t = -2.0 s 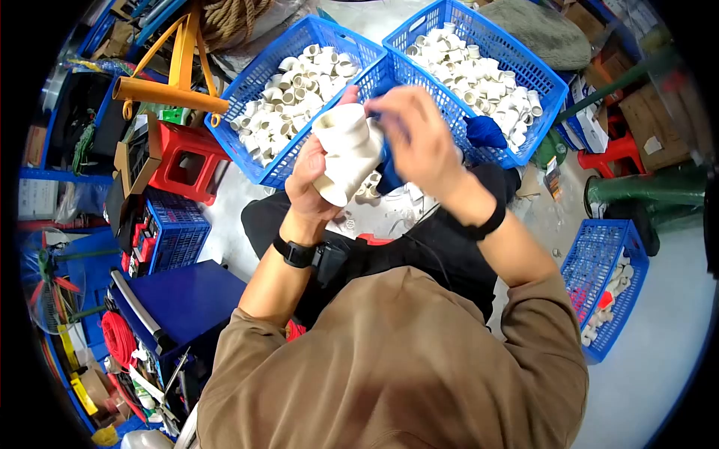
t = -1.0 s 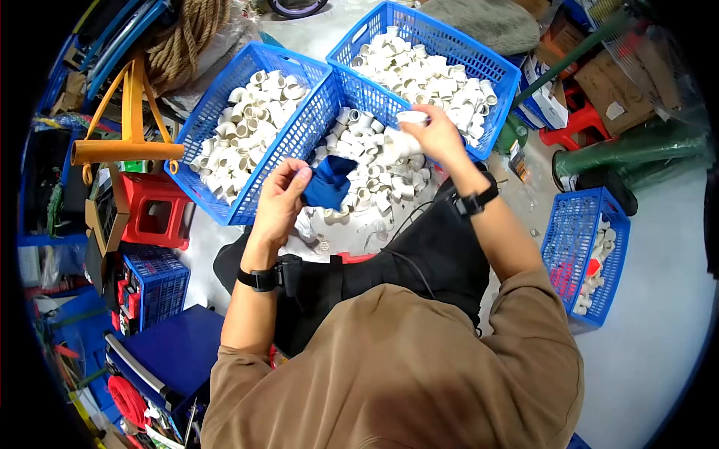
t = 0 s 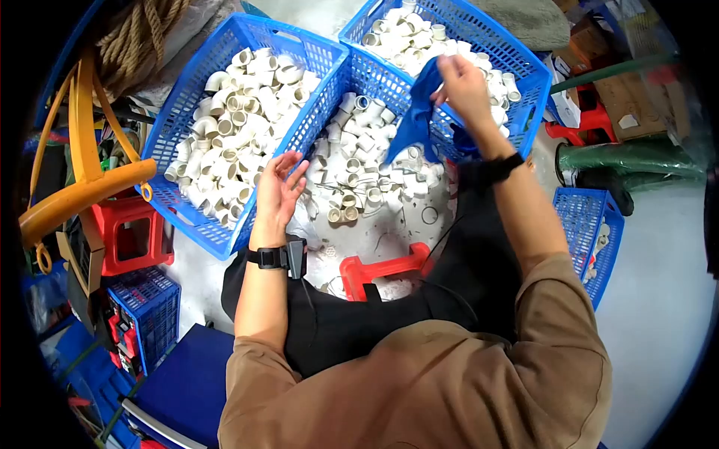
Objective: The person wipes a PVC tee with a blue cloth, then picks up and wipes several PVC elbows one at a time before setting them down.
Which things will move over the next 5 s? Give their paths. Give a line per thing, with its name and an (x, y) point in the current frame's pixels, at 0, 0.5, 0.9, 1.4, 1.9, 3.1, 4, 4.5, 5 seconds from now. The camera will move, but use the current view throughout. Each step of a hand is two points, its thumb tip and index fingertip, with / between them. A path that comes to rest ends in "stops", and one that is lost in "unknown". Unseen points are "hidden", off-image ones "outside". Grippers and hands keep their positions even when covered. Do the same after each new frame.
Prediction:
dark blue cloth: (417, 116) (412, 94) stops
bright blue cloth: (463, 140) (464, 141) (471, 139) (340, 179) (361, 180) (357, 199) (347, 173) (330, 218) (327, 185)
left hand: (280, 153)/(294, 150) (293, 139)/(302, 136) (304, 143)/(308, 138) (334, 192)/(327, 170) (336, 194)/(331, 183) (313, 161)/(351, 163) (271, 181)/(263, 147) (265, 178)/(269, 156) (264, 191)/(263, 174)
right hand: (438, 59)/(436, 67) (469, 120)/(475, 122) (479, 121)/(486, 116) (353, 165)/(348, 150) (380, 158)/(361, 137) (360, 172)/(363, 174) (423, 145)/(437, 143) (378, 219)/(388, 221) (422, 158)/(420, 163)

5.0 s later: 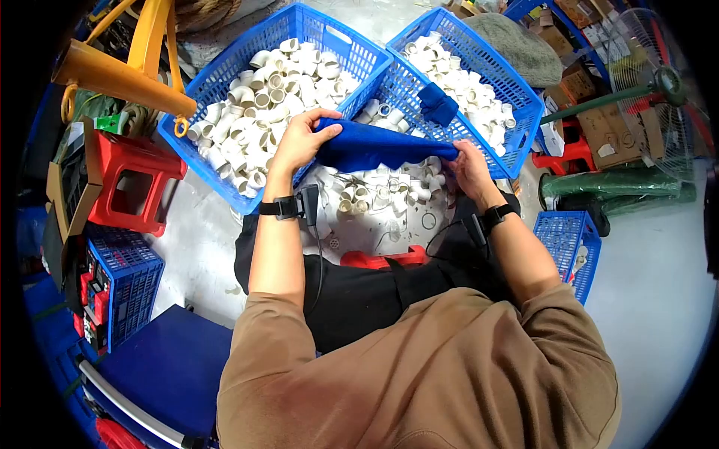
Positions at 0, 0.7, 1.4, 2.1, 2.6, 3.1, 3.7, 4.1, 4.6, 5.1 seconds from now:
bright blue cloth: (380, 147) (383, 151) (380, 147) (381, 137) (367, 155) (361, 149) (316, 106) (310, 105) (334, 95) (356, 104)
left hand: (339, 129)/(339, 117) (321, 130)/(312, 122) (388, 151)/(384, 126) (357, 121)/(362, 110) (368, 132)/(365, 114) (332, 150)/(323, 133) (295, 106)/(306, 96) (291, 95)/(296, 98) (331, 91)/(326, 88) (376, 112)/(339, 84)
right hand: (458, 137)/(455, 141) (447, 136)/(455, 133) (399, 147)/(399, 123) (414, 106)/(403, 107) (390, 147)/(399, 123) (374, 121)/(374, 120) (370, 162)/(383, 160) (359, 161)/(375, 158) (378, 111)/(376, 105) (370, 112)/(371, 106)

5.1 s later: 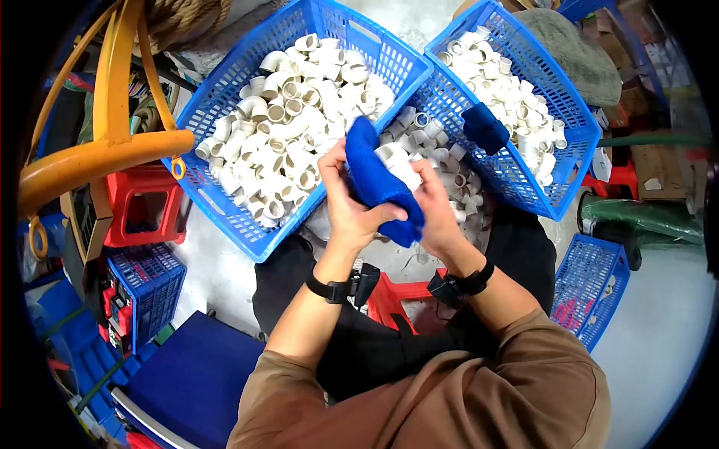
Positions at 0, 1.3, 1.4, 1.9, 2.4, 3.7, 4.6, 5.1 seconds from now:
bright blue cloth: (376, 183) (370, 248) (371, 239) (383, 219) (386, 218) (390, 214) (370, 192) (326, 170)
small white PVC elbow: (398, 167) (385, 216) (386, 211) (397, 198) (396, 198) (414, 209) (483, 99) hidden
left hand: (404, 195)/(353, 148) (332, 194)/(405, 171) (337, 184)/(404, 171) (355, 174)/(397, 163) (364, 180)/(394, 160) (394, 193)/(403, 171) (318, 161)/(371, 154) (268, 157)/(316, 132)
right hand: (397, 184)/(399, 166) (405, 249)/(396, 180) (403, 246)/(396, 187) (410, 222)/(384, 184) (408, 228)/(392, 181) (409, 233)/(407, 190) (491, 92)/(488, 98) (422, 150)/(431, 140)

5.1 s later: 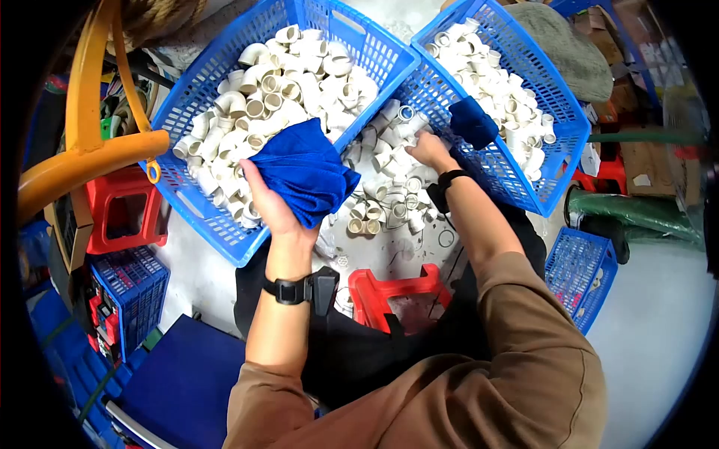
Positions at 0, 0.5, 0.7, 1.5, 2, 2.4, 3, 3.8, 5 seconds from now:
bright blue cloth: (304, 171) (325, 147) (331, 143) (354, 183) (354, 240) (365, 249) (350, 232) (383, 255) (372, 243)
white PVC elbow: hidden hidden hidden (389, 169) (392, 189) (409, 194) (410, 198) (419, 196) (405, 188)
left hand: (242, 159)/(293, 130) (271, 132)/(324, 119) (279, 130)/(323, 120) (383, 181)/(377, 140) (298, 178)/(397, 172) (317, 193)/(395, 187) (291, 190)/(381, 173) (357, 206)/(413, 193) (343, 181)/(409, 176)
right hand: (407, 145)/(416, 134) (392, 112)/(395, 97) (387, 107)/(392, 100) (412, 208)/(389, 159) (406, 256)/(388, 196) (396, 237)/(392, 196) (385, 282)/(396, 199) (387, 275)/(411, 206) (385, 263)/(399, 182)

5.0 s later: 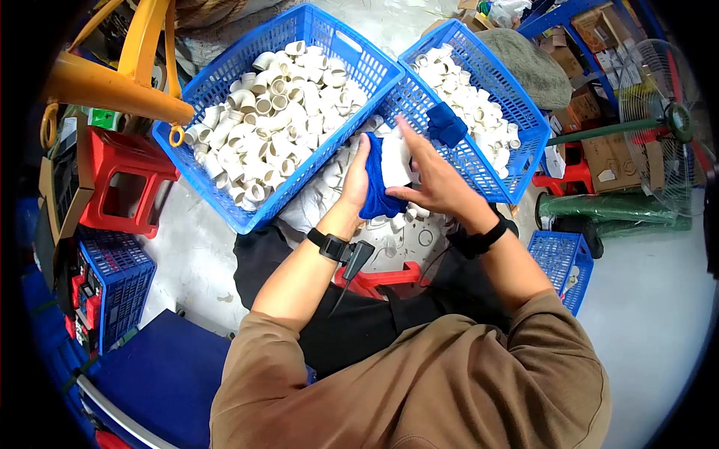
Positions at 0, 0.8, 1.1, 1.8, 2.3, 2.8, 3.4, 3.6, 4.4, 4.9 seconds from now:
bright blue cloth: (376, 182) (371, 179) (372, 184) (377, 178) (285, 144) (253, 147) (268, 127) (268, 130) (353, 149) (358, 160)
white PVC elbow: (395, 162) (390, 158) (391, 164) (398, 127) (364, 87) stops
large white PVC elbow: hidden hidden hidden hidden hidden hidden hidden hidden (364, 125) (380, 154)
left hand: (360, 129)/(403, 134) (346, 130)/(379, 130) (359, 133)/(392, 144) (375, 145)/(382, 148) (247, 123)/(278, 110) (222, 125)/(238, 95) (240, 127)/(273, 105) (239, 130)/(273, 110) (336, 125)/(335, 113) (362, 134)/(358, 121)
right hand: (390, 189)/(401, 121) (386, 187)/(394, 127) (388, 188)/(399, 133) (390, 140)/(399, 114) (370, 79)/(391, 76) (361, 172)/(365, 164) (332, 178)/(340, 178) (333, 180)/(339, 177) (364, 160)/(377, 137) (382, 170)/(383, 154)

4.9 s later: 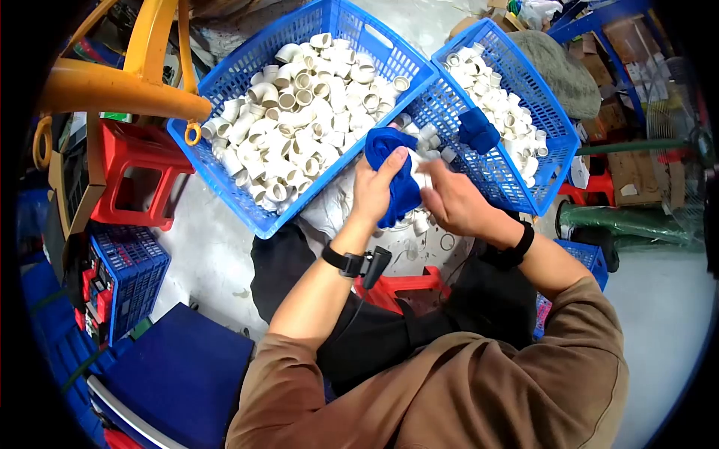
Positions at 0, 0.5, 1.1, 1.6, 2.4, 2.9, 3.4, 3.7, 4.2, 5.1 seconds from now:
bright blue cloth: (394, 174) (420, 187) (388, 173) (374, 172) (359, 173) (349, 169) (371, 184) (372, 171) (376, 207) (245, 168)
large white PVC elbow: (419, 171) (435, 176) (425, 175) (408, 164) (391, 176) (441, 194) (397, 135) (409, 153) (406, 196) hidden
left hand: (401, 147)/(395, 130) (448, 195)/(428, 144) (399, 155)/(397, 122) (383, 145)/(392, 130) (338, 138)/(386, 110) (311, 142)/(342, 113) (333, 138)/(386, 124) (394, 151)/(393, 138) (373, 136)/(416, 153) (209, 175)/(231, 137)
right hand: (421, 189)/(422, 170) (442, 178)/(438, 162) (442, 184)/(441, 148) (416, 197)/(421, 149) (421, 201)/(415, 160) (487, 183)/(463, 148) (415, 172)/(427, 133) (425, 143)/(427, 142) (437, 174)/(423, 161) (289, 151)/(282, 138)

